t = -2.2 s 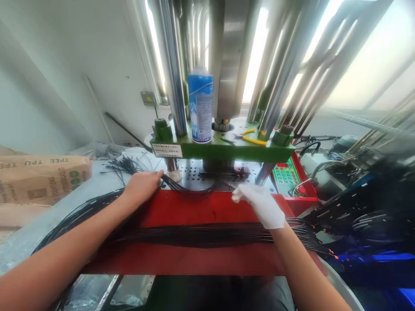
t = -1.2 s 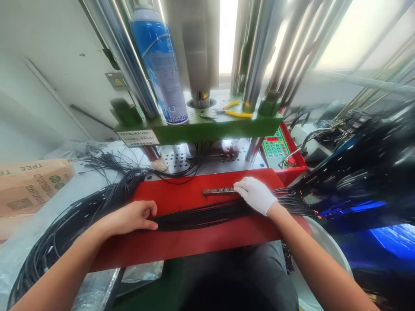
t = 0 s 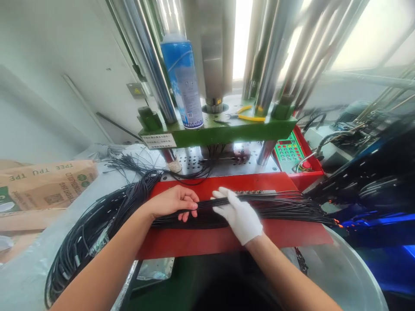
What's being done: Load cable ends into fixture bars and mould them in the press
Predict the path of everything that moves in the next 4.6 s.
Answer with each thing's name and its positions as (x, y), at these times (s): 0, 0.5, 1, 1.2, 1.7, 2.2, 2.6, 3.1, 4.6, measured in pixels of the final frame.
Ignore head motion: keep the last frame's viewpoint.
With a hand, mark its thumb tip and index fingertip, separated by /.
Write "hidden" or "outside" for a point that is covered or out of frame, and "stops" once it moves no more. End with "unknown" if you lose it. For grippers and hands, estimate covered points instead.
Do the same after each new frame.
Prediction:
bunch of orange-tipped black cables: (206, 204) (203, 197) (212, 194) (226, 196) (236, 194) (234, 203) (238, 204) (280, 230) (263, 213)
left hand: (198, 205)/(198, 204) (198, 200)/(196, 201) (199, 201)/(196, 202) (203, 206)/(201, 206) (207, 209)/(205, 210) (228, 202)/(221, 209) (235, 208)/(227, 219) (269, 263)/(261, 264) (268, 222)/(267, 240)
right hand: (235, 190)/(224, 187) (216, 191)/(210, 188) unknown

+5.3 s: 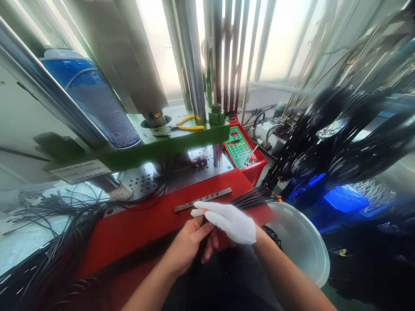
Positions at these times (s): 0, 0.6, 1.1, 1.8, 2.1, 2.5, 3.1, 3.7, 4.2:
metal fixture bar with pins: (203, 200) (203, 200) (201, 198) (201, 169) (207, 168) (206, 167) (202, 169) stops
bunch of orange-tipped black cables: (204, 233) (187, 228) (176, 225) (187, 199) stops
left hand: (215, 220)/(215, 241) (197, 215)/(200, 222) (186, 208)/(190, 214) (197, 186)/(194, 197) (200, 188)/(199, 196) (200, 190)/(200, 197) (204, 190)/(199, 202) (198, 186)/(199, 191) (200, 189)/(196, 200)
right hand: (209, 213)/(197, 200) (213, 190)/(210, 182) (213, 199)/(214, 197) (201, 170)/(196, 171) (206, 168)/(201, 165) (206, 168)/(200, 164) (204, 173)/(200, 168) stops

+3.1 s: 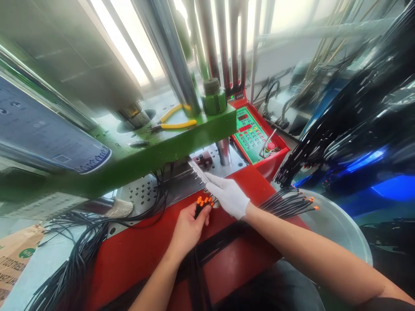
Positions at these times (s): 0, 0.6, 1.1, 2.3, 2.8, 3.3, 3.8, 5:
metal fixture bar with pins: (204, 179) (205, 179) (203, 179) (198, 183) (196, 187) (200, 188) stops
bunch of orange-tipped black cables: (198, 220) (192, 220) (194, 221) (194, 223) (196, 226) (195, 225) (195, 225) (199, 229)
left hand: (211, 207)/(207, 223) (202, 203)/(205, 206) (205, 206)/(203, 219) (201, 206)/(201, 215) (202, 206)/(203, 214) (192, 202)/(194, 207) (194, 204)/(193, 211) (201, 209)/(199, 213)
right hand: (208, 184)/(203, 175) (207, 183)/(200, 175) (207, 185)/(199, 177) (205, 190)/(197, 180) (203, 195)/(197, 185) (203, 206)/(194, 192) (202, 206)/(193, 192) (205, 207)/(194, 188)

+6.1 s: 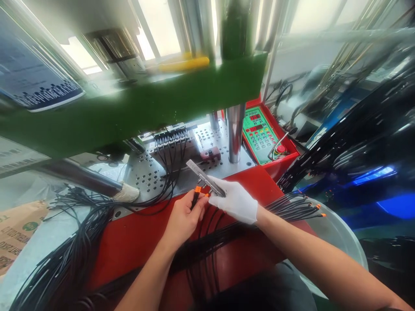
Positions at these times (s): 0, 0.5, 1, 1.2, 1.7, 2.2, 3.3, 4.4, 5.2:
metal fixture bar with pins: (210, 181) (211, 180) (211, 181) (209, 182) (209, 183) (209, 183) (209, 185) (224, 201) (226, 221)
bunch of orange-tipped black cables: (206, 221) (206, 221) (204, 220) (204, 221) (204, 222) (204, 222) (206, 222) (211, 228) (208, 235)
bunch of black cables with moulded ends: (167, 183) (167, 183) (167, 183) (167, 183) (167, 183) (167, 183) (167, 183) (167, 183) (137, 189)
left hand: (207, 199)/(206, 204) (197, 192)/(201, 196) (199, 195)/(197, 202) (198, 195)/(197, 204) (199, 195)/(200, 203) (189, 190)/(195, 192) (198, 197)/(203, 203) (179, 193)/(185, 188) (161, 195)/(161, 198)
right hand: (212, 200)/(202, 180) (211, 200)/(205, 181) (208, 199)/(202, 179) (206, 200)/(202, 179) (207, 202)/(201, 181) (210, 203)/(203, 183) (209, 205)/(200, 185) (221, 208)/(216, 206) (187, 152)/(195, 157)

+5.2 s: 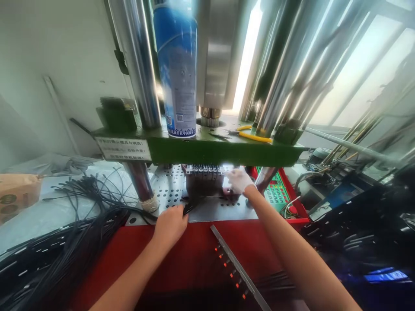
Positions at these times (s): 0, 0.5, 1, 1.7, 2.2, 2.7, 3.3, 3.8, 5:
metal fixture bar with pins: (209, 168) (215, 186) (224, 214) (231, 250) (212, 222) (245, 248) outside outside outside
bunch of black cables with moulded ends: (193, 201) (185, 194) (227, 266) outside (223, 272) outside outside outside outside
left hand: (185, 214)/(182, 217) (179, 206)/(174, 216) outside/(222, 306) (212, 256)/(226, 257) (202, 231)/(216, 230) (232, 252)/(254, 255) outside outside outside

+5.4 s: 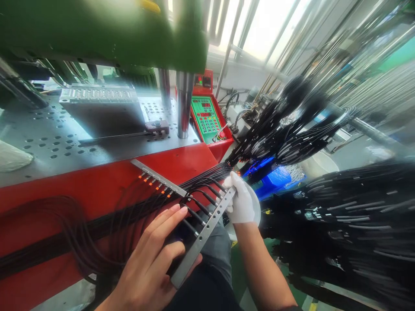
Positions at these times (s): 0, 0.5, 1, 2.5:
metal fixture bar with pins: (205, 234) (206, 234) (177, 219) (193, 171)
bunch of black cables with moulded ends: (190, 216) (190, 218) (173, 247) (164, 198)
left hand: (187, 251)/(187, 257) (188, 255)/(187, 260) (159, 226)/(163, 210) (174, 210)/(182, 223)
right hand: (234, 175)/(227, 189) (233, 176)/(227, 189) (219, 194)/(215, 201) (201, 172)/(187, 193)

